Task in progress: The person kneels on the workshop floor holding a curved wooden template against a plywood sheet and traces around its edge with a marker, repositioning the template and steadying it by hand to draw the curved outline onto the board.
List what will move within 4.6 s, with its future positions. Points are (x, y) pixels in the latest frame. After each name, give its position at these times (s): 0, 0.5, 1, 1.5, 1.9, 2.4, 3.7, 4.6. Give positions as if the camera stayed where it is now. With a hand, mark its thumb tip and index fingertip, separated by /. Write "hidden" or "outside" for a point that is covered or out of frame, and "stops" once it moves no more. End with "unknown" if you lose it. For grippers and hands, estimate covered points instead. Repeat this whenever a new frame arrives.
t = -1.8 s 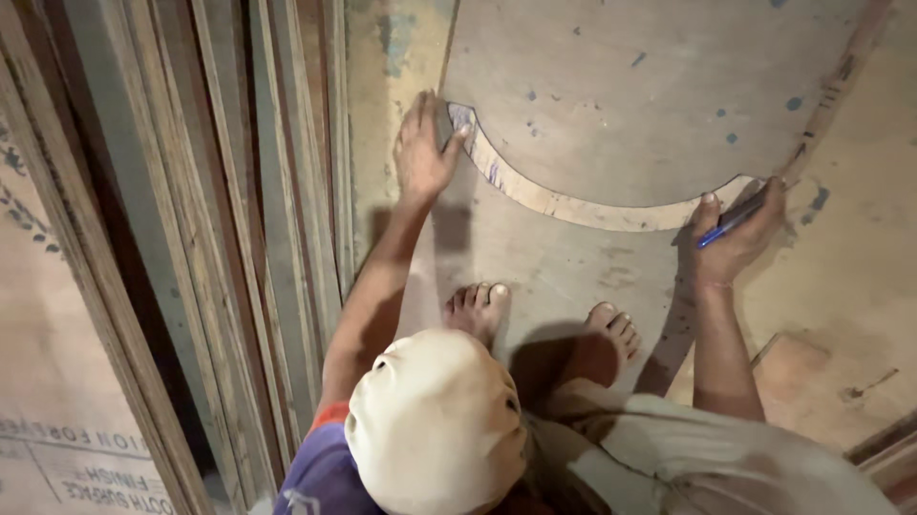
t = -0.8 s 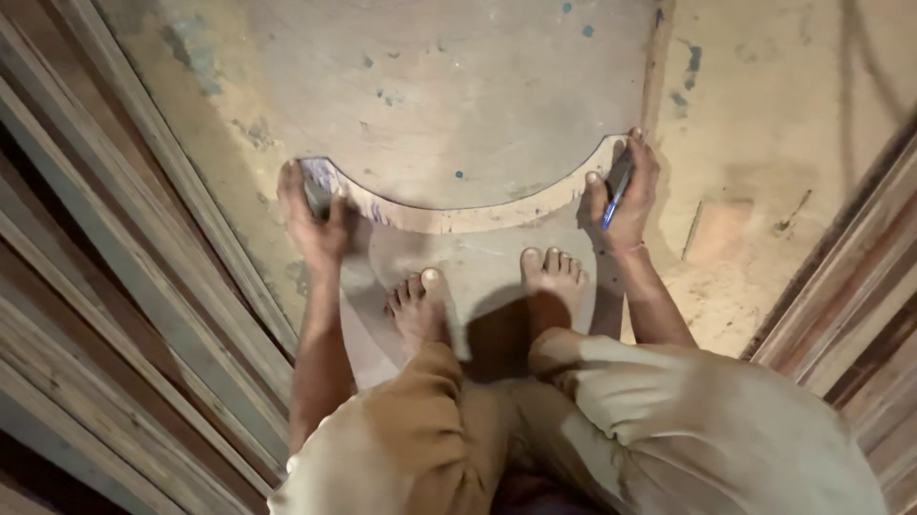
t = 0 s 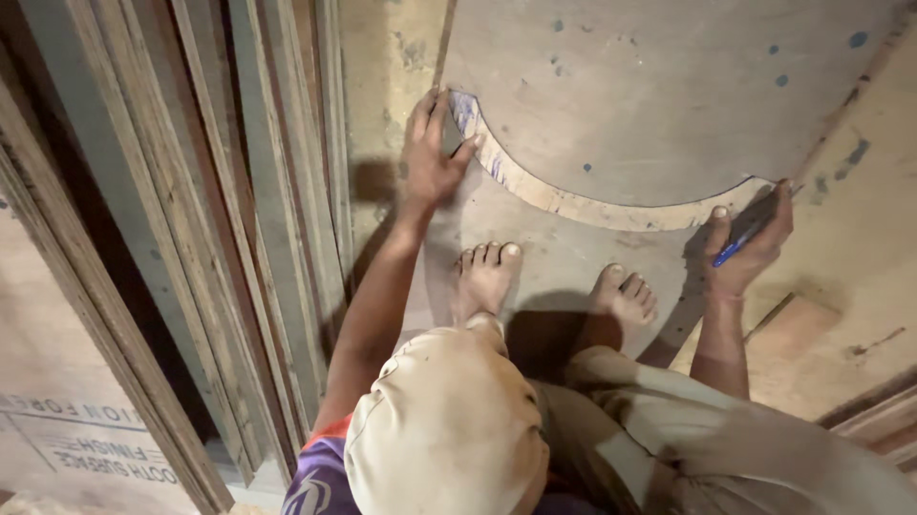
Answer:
blue marker pen: (742, 239) (742, 242) (730, 247) (727, 245) (734, 240) (730, 243) (676, 151) (509, 93)
left hand: (479, 141)/(443, 91) (477, 141)/(443, 93) (469, 143)/(439, 96) (471, 146)/(440, 94) (519, 194)/(508, 158) (586, 267)/(595, 213) (572, 257)/(615, 212) (593, 257)/(620, 225)
right hand: (722, 208)/(787, 188) (722, 211)/(789, 190) (711, 214)/(780, 194) (705, 213)/(780, 193) (707, 210)/(782, 189) (708, 214)/(780, 193) (618, 133)/(621, 121) (484, 100)/(478, 93)

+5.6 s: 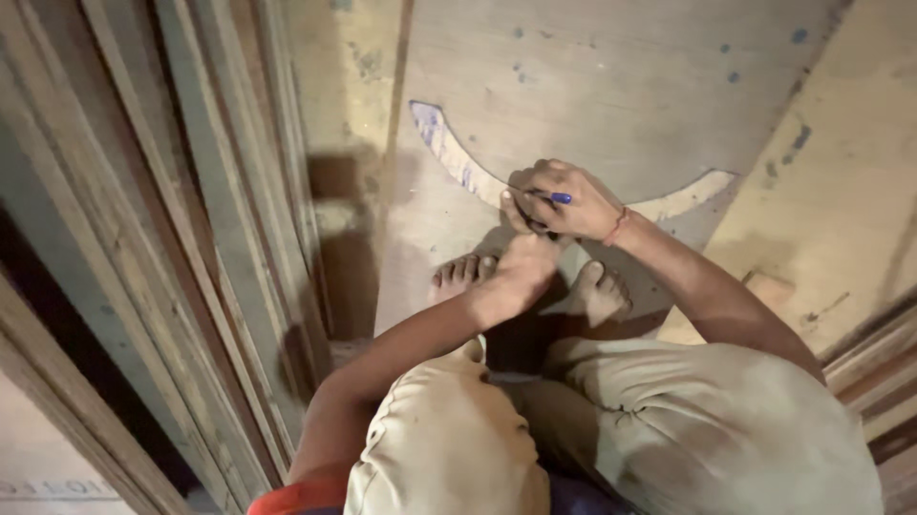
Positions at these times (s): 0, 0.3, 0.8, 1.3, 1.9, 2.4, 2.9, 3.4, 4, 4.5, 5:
blue marker pen: (545, 195) (604, 208) (657, 203) (724, 166) (744, 174) (754, 229) (706, 250) (574, 283) (484, 274) (414, 173) (416, 179)
left hand: (551, 262)/(562, 242) (531, 258)/(569, 219) (523, 266)/(562, 221) (524, 260)/(560, 221) (519, 233)/(556, 219) (522, 202)/(549, 217) (542, 198)/(563, 217) (569, 224)/(551, 209) (598, 221)/(578, 201) (605, 226)/(588, 206) (605, 228)/(590, 209)
right hand: (530, 200)/(522, 188) (600, 216)/(604, 209) (660, 210)/(653, 202) (708, 173)/(712, 169) (718, 180)/(714, 165) (727, 198)/(733, 193) (690, 216)/(692, 212) (567, 259)/(571, 242) (478, 231)/(469, 202) (420, 151)/(406, 119) (421, 156)/(410, 126)

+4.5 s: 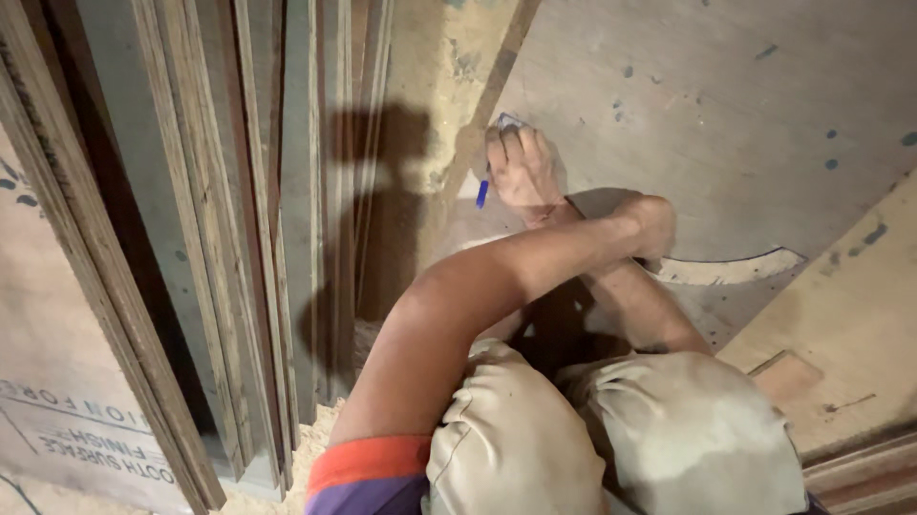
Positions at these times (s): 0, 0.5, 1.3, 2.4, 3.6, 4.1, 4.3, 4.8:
curved wooden template: (619, 255) (617, 253) (612, 248) (610, 238) (617, 247) (576, 287) (576, 285) (600, 290)
blue marker pen: (484, 180) (483, 186) (608, 346) (703, 353) (746, 283) (715, 334) (715, 334) (723, 330)
left hand: (652, 272)/(639, 248) (653, 274)/(641, 251) (639, 251)/(646, 243) (602, 327)/(589, 317) (502, 141)/(490, 94) (475, 191)/(460, 151) (476, 188)/(460, 148) (487, 189)/(468, 144)
right hand: (495, 160)/(491, 127) (494, 165)/(492, 134) (568, 332)/(559, 308) (700, 322)/(711, 307) (723, 258)/(805, 256) (700, 306)/(764, 304) stops

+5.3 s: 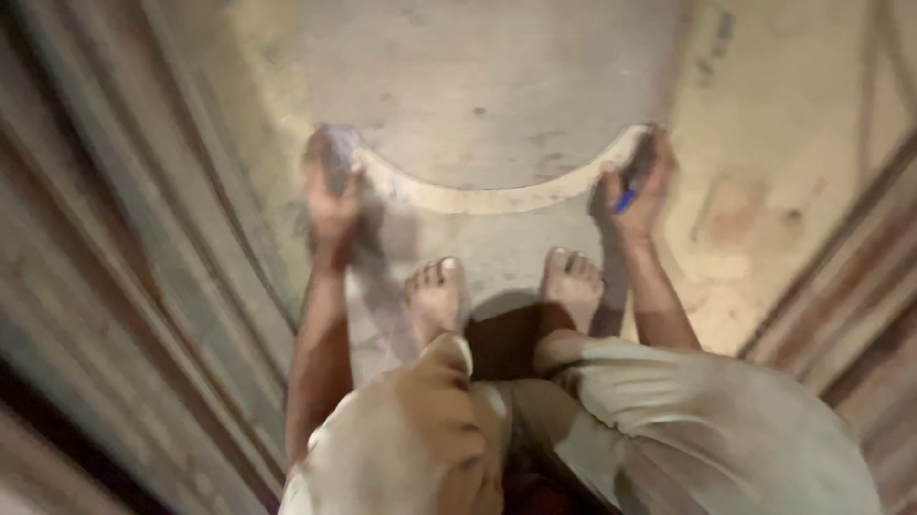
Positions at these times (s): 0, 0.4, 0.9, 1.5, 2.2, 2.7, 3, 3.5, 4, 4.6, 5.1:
blue marker pen: (633, 186) (629, 186) (634, 181) (633, 184) (623, 191) (598, 205) (443, 125) (362, 102) (396, 127) (467, 182) (566, 179)
left hand: (357, 168)/(321, 135) (354, 166)/(318, 136) (359, 167)/(320, 131) (360, 167)/(318, 135) (509, 245)/(493, 203) (505, 248)/(502, 203) (516, 248)/(511, 201) (511, 241)/(506, 193) (509, 240)/(504, 201) (510, 256)/(510, 254) (489, 256)/(500, 196)
right hand: (610, 164)/(659, 129) (604, 163)/(656, 130) (604, 162)/(657, 127) (604, 167)/(661, 131) (603, 169)/(645, 138) (574, 158)/(587, 136) (399, 138)/(390, 129) (336, 126)/(330, 121) (365, 134)/(358, 127) (450, 191)/(438, 184) (567, 187)/(558, 180)

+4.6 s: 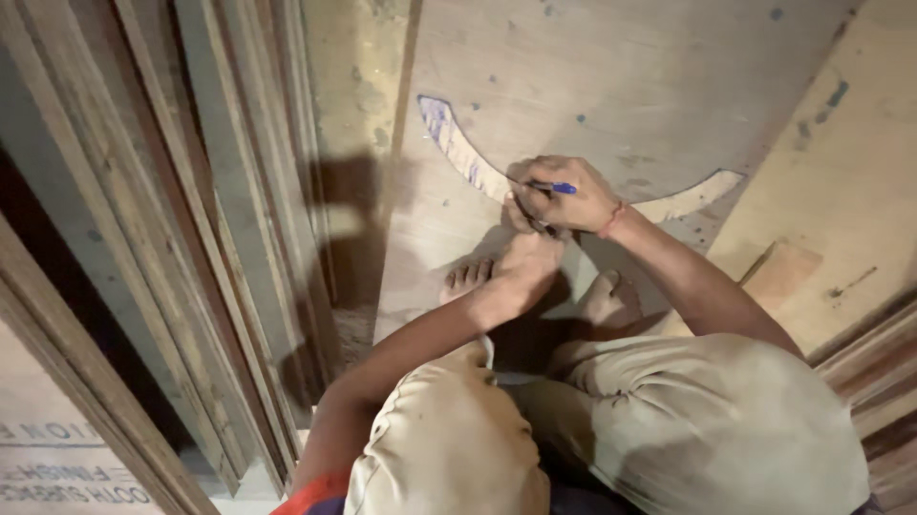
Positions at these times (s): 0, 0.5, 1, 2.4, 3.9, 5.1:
blue marker pen: (549, 186) (642, 207) (711, 175) (769, 174) (726, 254) (440, 196)
left hand: (553, 264)/(552, 262) (537, 260)/(566, 204) (524, 251)/(557, 206) (524, 248)/(553, 209) (553, 203)/(578, 220) (605, 216)/(586, 201)
right hand: (529, 190)/(519, 180) (640, 215)/(633, 206) (707, 184)/(712, 181) (724, 175)/(720, 166) (711, 217)/(713, 214) (440, 174)/(426, 144)

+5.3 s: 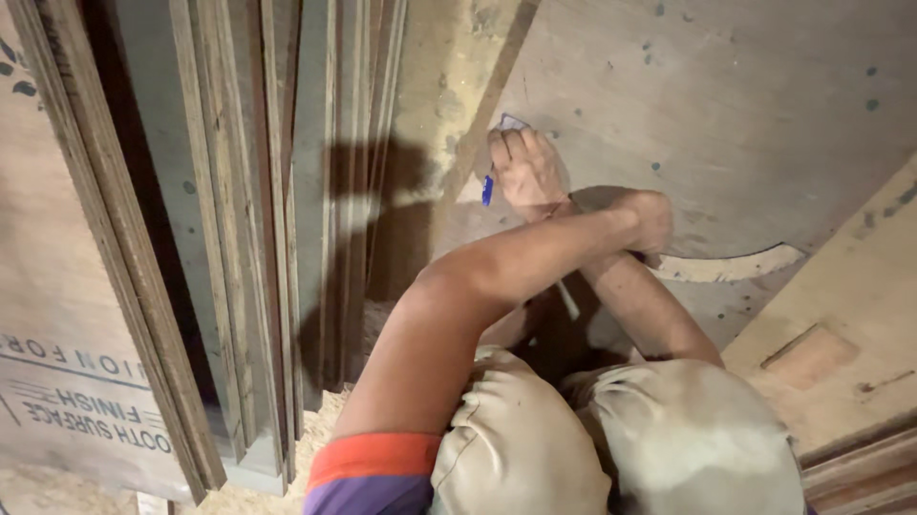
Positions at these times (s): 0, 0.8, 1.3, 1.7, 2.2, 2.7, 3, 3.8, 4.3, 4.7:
curved wooden template: (619, 255) (613, 245) (608, 240) (600, 233) (604, 264) (587, 282) (590, 285) (579, 284) (589, 285) (594, 284)
blue marker pen: (489, 180) (546, 286) (608, 368) (670, 360) (614, 303) (638, 336) (730, 324) (720, 334) (724, 332) (730, 329)
left hand: (654, 265)/(639, 245) (652, 270)/(640, 244) (619, 244)/(618, 238) (597, 277)/(604, 257) (562, 391)/(571, 358) (544, 282)/(548, 266) (484, 186)/(459, 146) (484, 192)/(467, 157) (488, 196)/(474, 156) (490, 194)/(474, 151)
right hand: (497, 166)/(493, 134) (537, 261)/(540, 238) (567, 354)/(564, 350) (668, 328)/(673, 317) (614, 290)/(609, 271) (639, 305)/(647, 290) (731, 296)/(779, 292) (728, 303)/(766, 298) stops

